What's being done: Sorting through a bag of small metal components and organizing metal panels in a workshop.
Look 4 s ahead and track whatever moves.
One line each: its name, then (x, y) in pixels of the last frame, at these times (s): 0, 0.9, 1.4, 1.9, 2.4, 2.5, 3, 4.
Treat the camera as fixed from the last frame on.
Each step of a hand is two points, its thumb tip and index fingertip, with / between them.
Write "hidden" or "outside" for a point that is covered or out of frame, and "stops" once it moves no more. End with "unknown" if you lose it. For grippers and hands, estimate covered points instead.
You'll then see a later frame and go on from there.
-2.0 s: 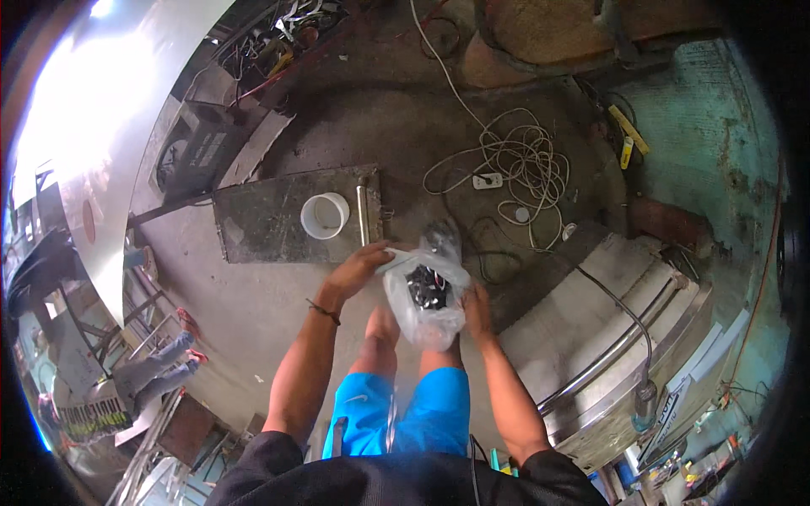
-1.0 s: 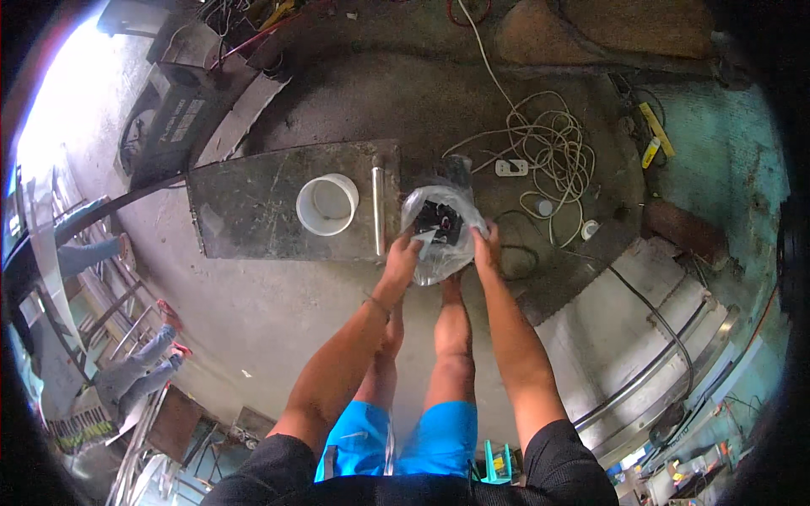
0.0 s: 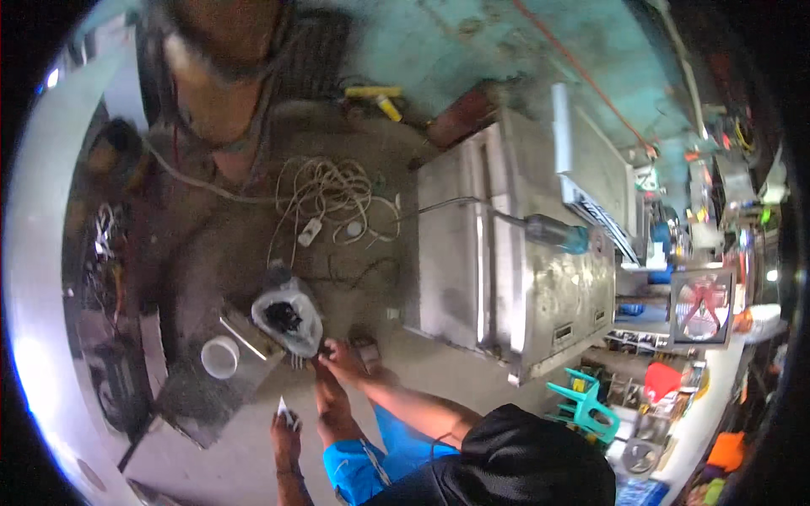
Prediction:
small triangular metal piece: (285, 411) (468, 403) (496, 390) (511, 425) (527, 426) (526, 428) (539, 419) (592, 435)
steel panel with white PHOENIX film: (592, 164) (592, 164) (592, 164) (577, 165) (587, 168) (590, 167) (621, 138) (624, 351)
left hand: (282, 414)/(285, 409) (468, 409)/(461, 403) (495, 394)/(488, 389) (514, 426)/(507, 424) (530, 427)/(525, 426) (529, 432)/(525, 432) (542, 423)/(537, 423) (600, 435)/(584, 429)
right hand: (317, 355)/(325, 344) (584, 356)/(580, 353) (609, 237)/(615, 230) (582, 210)/(586, 203) (594, 201)/(601, 201) (604, 196)/(612, 195) (667, 147)/(672, 142) (668, 343)/(677, 329)

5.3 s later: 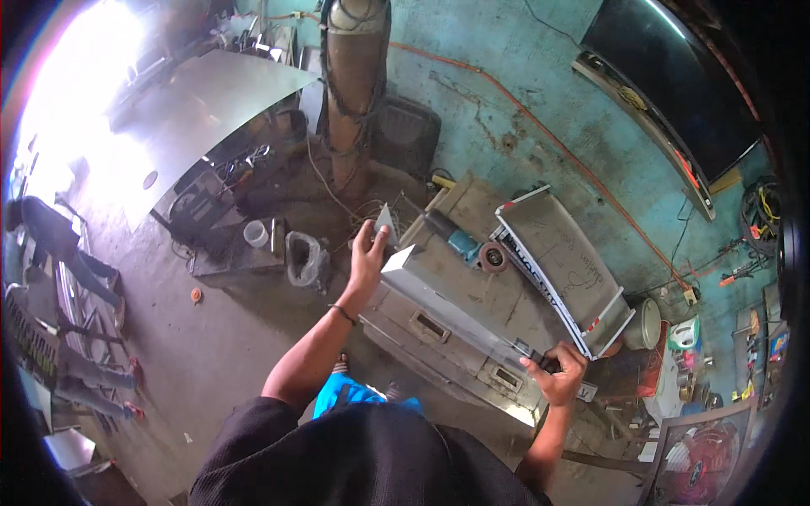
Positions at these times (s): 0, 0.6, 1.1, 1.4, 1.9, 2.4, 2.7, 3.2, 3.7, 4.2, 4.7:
small triangular metal piece: (385, 223) (382, 267) (402, 266) (410, 266) (403, 265) (393, 249) (398, 258) (422, 281) (410, 270) (432, 270) (464, 306)
steel panel with white PHOENIX film: (458, 314) (450, 317) (460, 321) (461, 321) (463, 321) (459, 314) (461, 315) (464, 315) (470, 316) (474, 315) (480, 319)
left hand: (382, 225)/(374, 219) (383, 273)/(381, 273) (411, 266)/(402, 265) (409, 271)/(398, 271) (407, 272)/(397, 265) (400, 254)/(390, 256) (404, 261)/(393, 263) (426, 283)/(415, 283) (420, 273)/(408, 272) (434, 275)/(428, 278) (460, 308)/(451, 307)
right hand: (523, 358)/(550, 364) (503, 342)/(531, 347) (491, 338)/(524, 351) (490, 339)/(523, 353) (490, 341)/(521, 351) (489, 341)/(523, 349) (489, 343)/(521, 351) (488, 342)/(518, 350) (486, 340)/(516, 343) (487, 337)/(515, 340) (485, 335)/(514, 334)

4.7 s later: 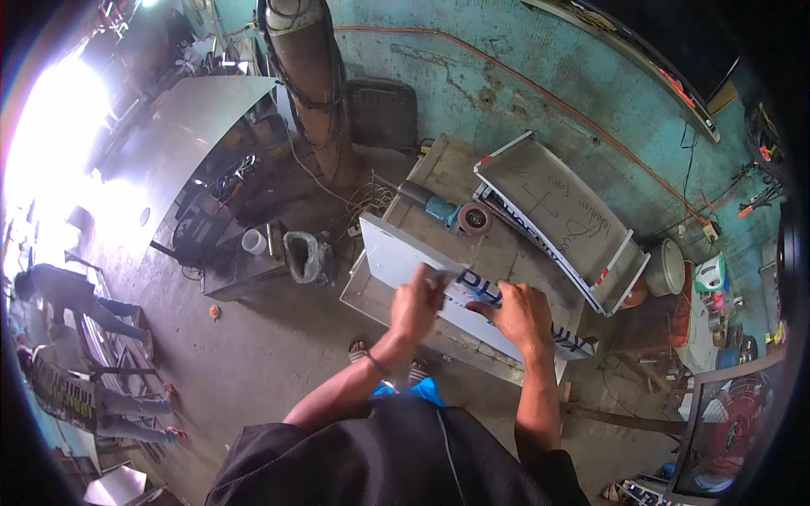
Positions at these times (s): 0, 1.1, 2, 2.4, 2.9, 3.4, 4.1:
small triangular metal piece: (443, 277) hidden hidden (410, 253) (446, 268) (477, 286) (478, 282)
steel panel with white PHOENIX film: (453, 291) (483, 310) (475, 307) (462, 302) (467, 300) (470, 300) (473, 297)
left hand: (438, 280)/(429, 281) (402, 244)/(404, 238) (377, 256)/(383, 253) (416, 259)/(412, 261) (448, 272)/(444, 277) (467, 294)/(466, 295) (487, 298)/(481, 297)
right hand: (468, 307)/(505, 301) (546, 352)/(553, 346) (518, 342)/(541, 330) (558, 346)/(582, 334) (559, 347)/(579, 330) (562, 347)/(582, 328) (579, 356)/(571, 327)

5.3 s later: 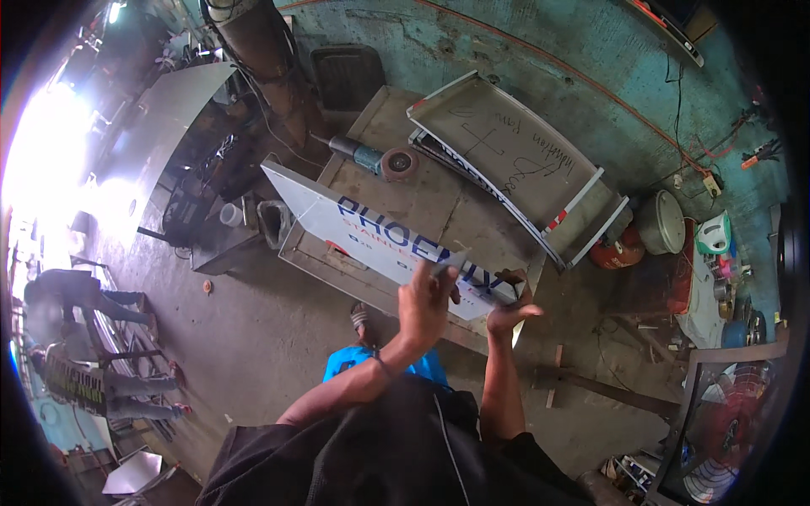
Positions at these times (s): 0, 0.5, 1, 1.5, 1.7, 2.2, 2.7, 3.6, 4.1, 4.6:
small triangular metal piece: (449, 263) (492, 289) (501, 294) (502, 293) (423, 247) (235, 168) (279, 150) (268, 157) (258, 174) (258, 173)
steel panel with white PHOENIX film: (386, 245) (387, 242) (389, 246) (390, 245) (391, 246) (391, 248) (377, 241) (291, 208) (296, 205) (300, 205)
left hand: (465, 278)/(454, 280) (480, 293)/(471, 290) (495, 298)/(480, 294) (487, 297)/(476, 294) (424, 256)/(419, 255) (236, 176)/(235, 185) (276, 151)/(287, 156) (268, 162)/(265, 166) (253, 182)/(247, 175) (247, 182)/(248, 171)
right hand: (543, 314)/(501, 281) (543, 310)/(501, 279) (544, 310)/(497, 279) (544, 309)/(498, 278) (542, 311)/(498, 281) (544, 305)/(516, 278) (589, 316)/(576, 294) (281, 191)/(284, 173) stops

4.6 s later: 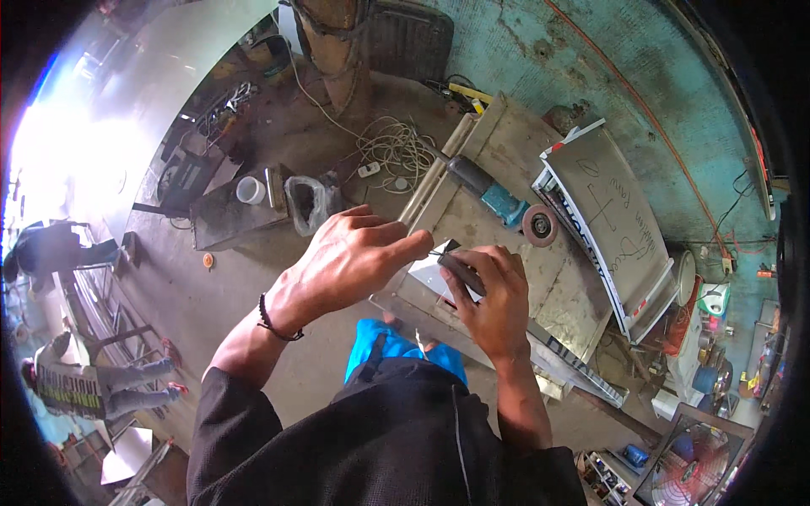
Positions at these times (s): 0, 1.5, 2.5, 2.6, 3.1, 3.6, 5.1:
small triangular metal piece: (435, 253) (427, 268) (426, 268) (426, 267) (426, 263) (420, 251) (429, 260)
steel panel with white PHOENIX film: (513, 328) (517, 349) stops
left hand: (407, 258)/(415, 243) (399, 264)/(417, 259) (395, 273)/(416, 255) (397, 274)/(415, 258) (401, 269)/(411, 255) (416, 261)/(403, 224) (423, 266)/(410, 252)
right hand: (448, 272)/(461, 258) (437, 291)/(447, 274) stops

